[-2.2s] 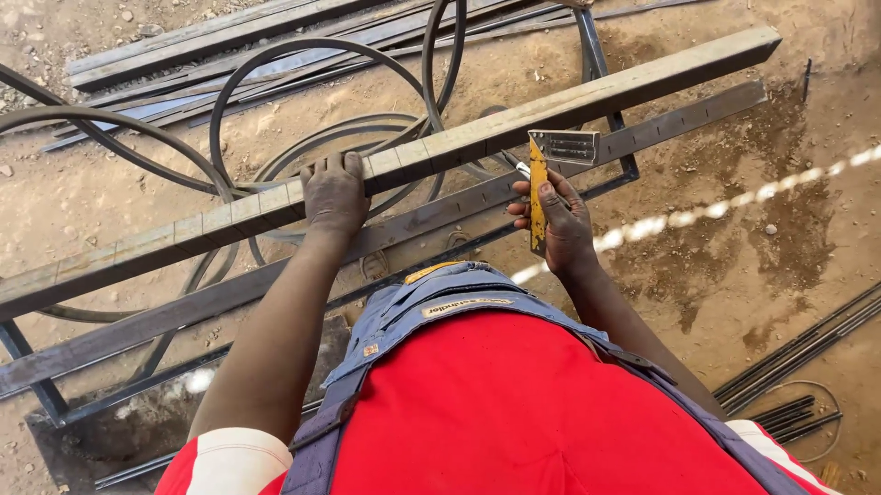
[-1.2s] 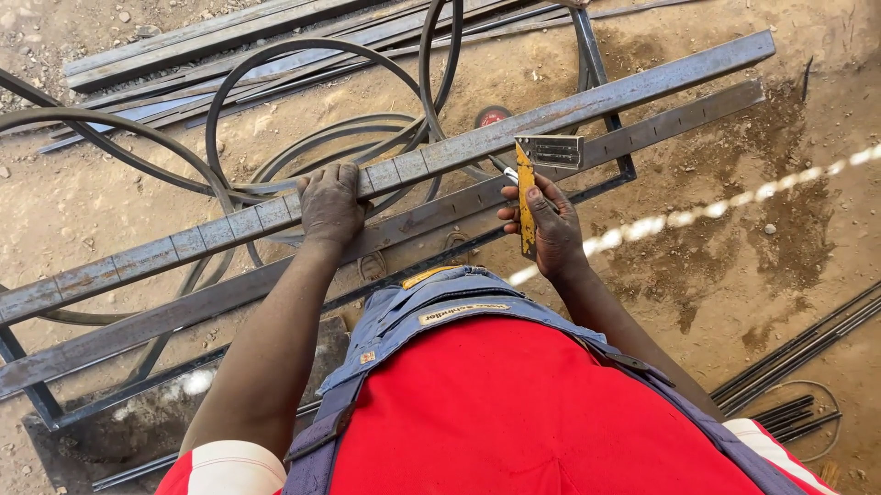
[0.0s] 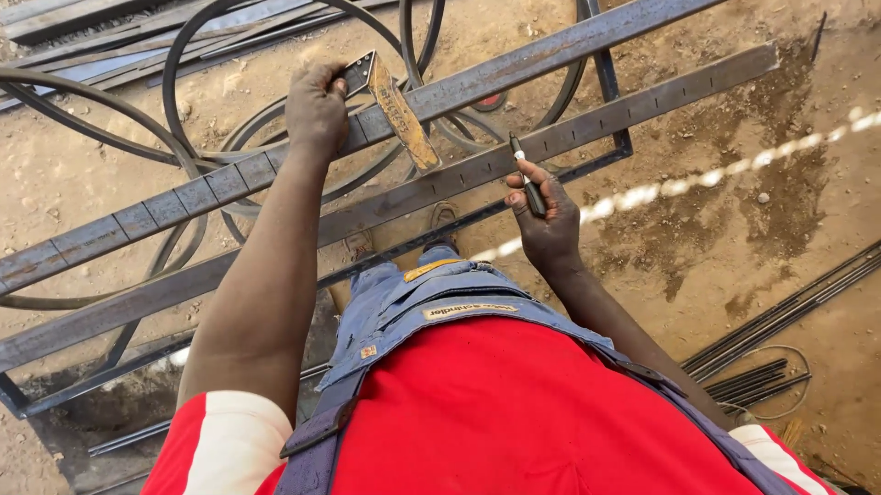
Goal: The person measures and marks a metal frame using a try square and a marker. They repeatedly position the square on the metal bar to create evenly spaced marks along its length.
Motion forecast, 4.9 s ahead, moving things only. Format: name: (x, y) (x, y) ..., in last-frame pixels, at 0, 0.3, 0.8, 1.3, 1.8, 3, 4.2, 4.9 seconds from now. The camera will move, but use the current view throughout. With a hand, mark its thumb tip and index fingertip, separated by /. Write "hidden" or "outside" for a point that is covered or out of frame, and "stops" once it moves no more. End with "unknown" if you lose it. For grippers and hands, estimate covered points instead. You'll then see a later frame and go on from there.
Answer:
yellow and black try square: (390, 99) (408, 112) (409, 115) (409, 115) (409, 116) (425, 183) (226, 287) (222, 276)
black and white marker: (526, 175) (529, 177) (513, 177) (486, 125) (455, 119) (492, 188) (461, 226) (420, 169)
left hand: (341, 82)/(348, 69) (392, 104)/(373, 74) (393, 101)/(373, 73) (391, 101)/(373, 75) (392, 102)/(371, 75) (421, 212)/(394, 200) (211, 311)/(160, 283) (206, 310)/(168, 279)
right hand: (514, 194)/(520, 163) (517, 194)/(524, 165) (509, 194)/(507, 163) (489, 129)/(479, 118) (455, 123)/(447, 116) (481, 210)/(481, 193) (459, 233)/(467, 214) (420, 172)/(422, 155)

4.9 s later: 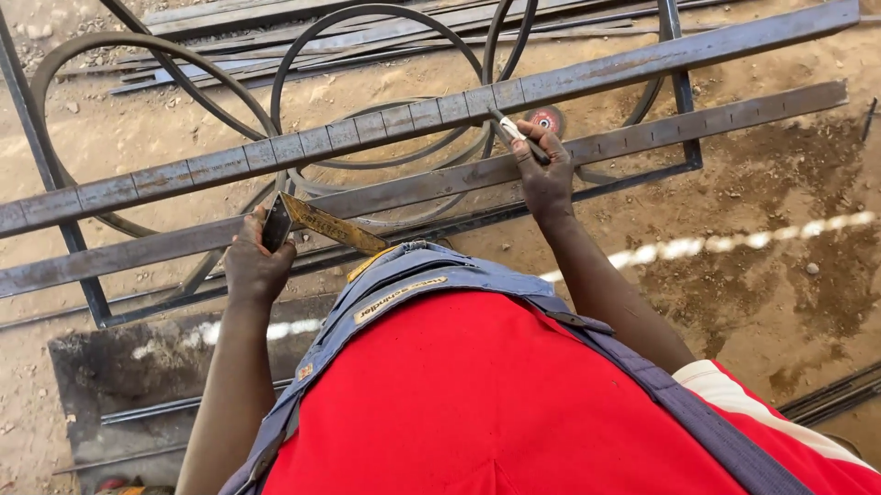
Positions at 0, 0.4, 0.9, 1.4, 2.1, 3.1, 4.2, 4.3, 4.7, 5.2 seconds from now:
black and white marker: (518, 135) (484, 141) (448, 144) (421, 147) (362, 156) (294, 167) (294, 168) (294, 168) (309, 165) (392, 188)
left hand: (292, 246)/(266, 214) (288, 243)/(266, 212) (290, 245)/(262, 208) (286, 246)/(261, 210) (284, 250)/(258, 209) (280, 260)/(267, 220) (278, 264)/(265, 223) (276, 263)/(266, 226) (281, 259)/(264, 217) (283, 246)/(261, 214)
right hand: (517, 138)/(521, 122) (479, 144)/(480, 128) (447, 147)/(448, 132) (417, 155)/(416, 138) (359, 162)/(357, 146) (290, 173)/(288, 159) (292, 175)/(289, 162) (293, 175)/(289, 162) (304, 169)/(300, 155) (389, 192)/(390, 176)

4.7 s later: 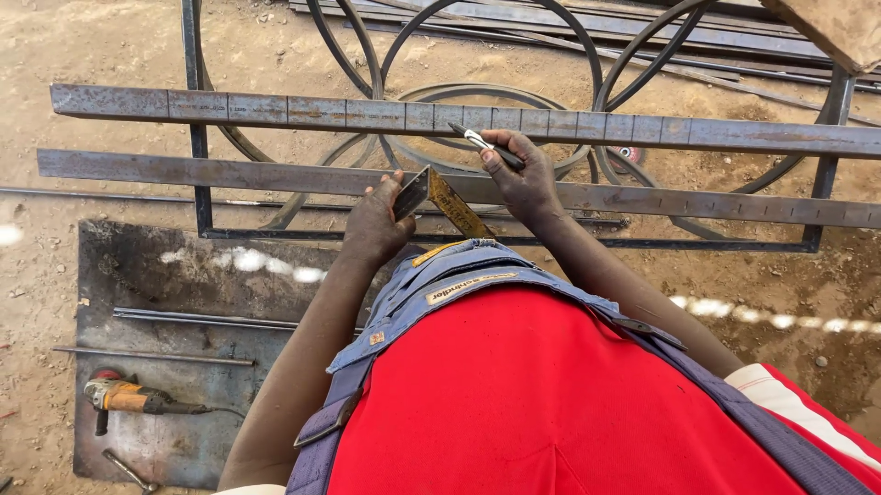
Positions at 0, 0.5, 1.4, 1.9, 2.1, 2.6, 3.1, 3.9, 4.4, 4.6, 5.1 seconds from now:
yellow and black try square: (440, 194) (440, 193) (339, 154) (335, 156) (334, 154) (369, 146) (376, 113) (387, 115) (384, 112) stops
black and white marker: (487, 146) (557, 191) (487, 144) (458, 136) (455, 133) (455, 143) (463, 203) (446, 188) (442, 180) (431, 160) (429, 161)
left hand: (409, 223)/(400, 176) (409, 210)/(396, 172) (324, 182)/(316, 173) (321, 185)/(309, 175) (321, 182)/(313, 172) (344, 156)/(348, 130) (355, 106)/(355, 74) (366, 107)/(367, 74) stops
right hand: (482, 148)/(481, 133) (556, 195)/(557, 178) (479, 133)/(494, 139) (448, 136)/(453, 125) (444, 134)/(449, 121) (442, 140)/(449, 130) (452, 203)/(460, 195) (435, 190)/(442, 180) (433, 182)/(439, 173) (421, 163)/(424, 146) (415, 166)/(414, 147)

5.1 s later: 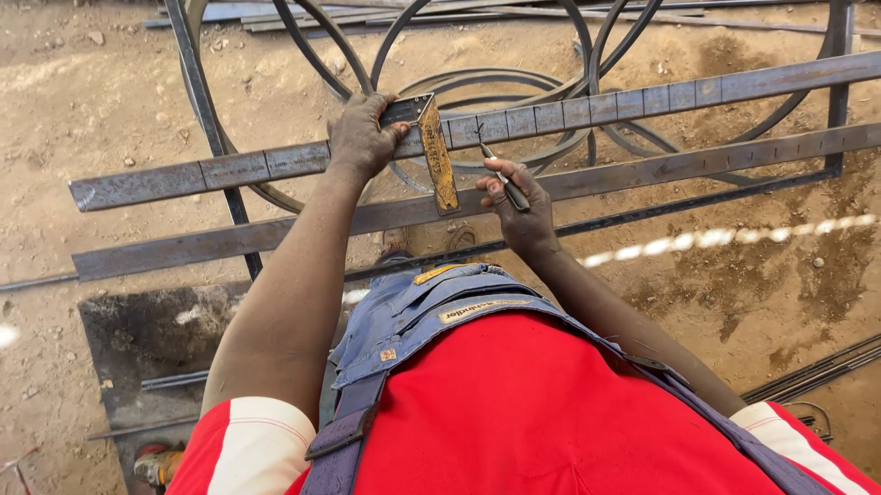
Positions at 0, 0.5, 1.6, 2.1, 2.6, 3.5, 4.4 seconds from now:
yellow and black try square: (431, 135) (435, 130) outside outside hidden hidden hidden
black and white marker: (504, 177) (531, 181) outside (743, 145) (570, 149) (551, 133) (578, 205)
teal tape measure: hidden hidden outside (715, 146) (522, 185) (261, 158) (262, 148)
left hand: (407, 126)/(397, 96) (414, 121)/(400, 95) (522, 9)/(480, 8) outside (534, 140)/(529, 158) (286, 153)/(288, 146) (279, 152)/(270, 149)
right hand: (489, 185)/(486, 167) (517, 174)/(517, 159) outside (693, 159)/(734, 136) (544, 175)/(551, 139) (523, 130)/(546, 118) (556, 206)/(570, 189)

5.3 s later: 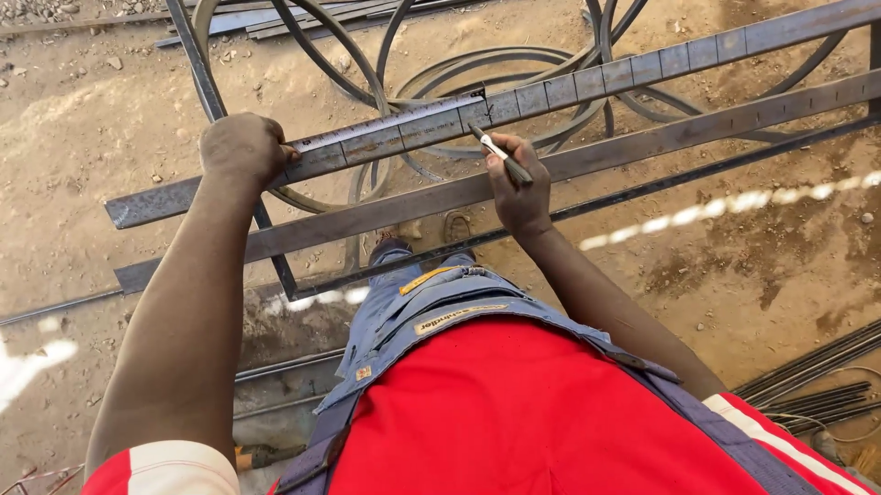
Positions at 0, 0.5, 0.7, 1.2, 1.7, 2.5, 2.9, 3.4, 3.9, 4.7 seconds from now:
black and white marker: (500, 154) (493, 142) (495, 142) (425, 162) (426, 157) (365, 172) (317, 190) (325, 190) (446, 194) (498, 194)
left hand: (292, 155)/(281, 153) (294, 154)/(281, 151) (292, 153)/(282, 150) (305, 152)/(283, 149) (308, 153)/(283, 147) (310, 157)/(288, 148) (304, 161)/(278, 154) (303, 155)/(282, 154) (283, 157)/(274, 155) (286, 156)/(276, 153)
right hand: (493, 153)/(493, 137) (484, 140)/(480, 126) (488, 142)/(485, 130) (418, 166)/(413, 150) (419, 161)/(415, 146) (361, 179)/(353, 165) (313, 199)/(299, 181) (320, 196)/(310, 180) (434, 196)/(431, 178) (492, 194)/(487, 177)

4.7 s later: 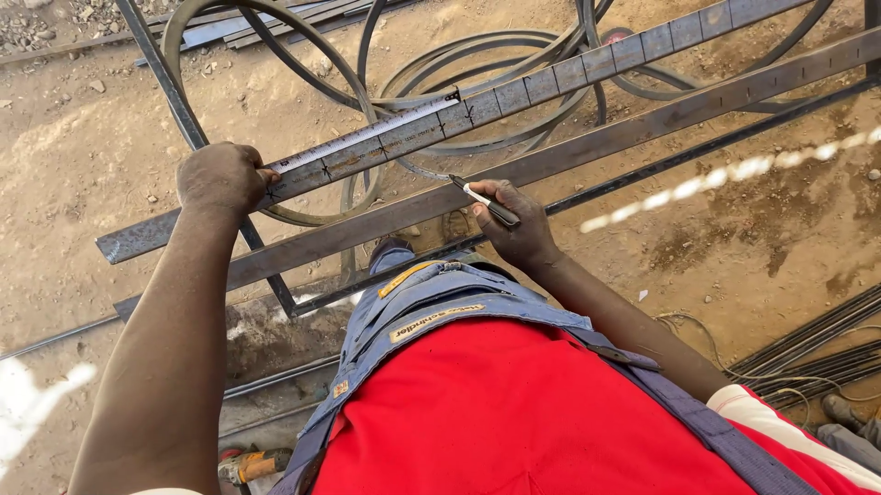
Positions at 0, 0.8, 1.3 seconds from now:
black and white marker: (485, 201) (488, 194) (491, 162)
right hand: (479, 202)/(473, 185) (472, 196)/(477, 181) (477, 152)/(479, 146)

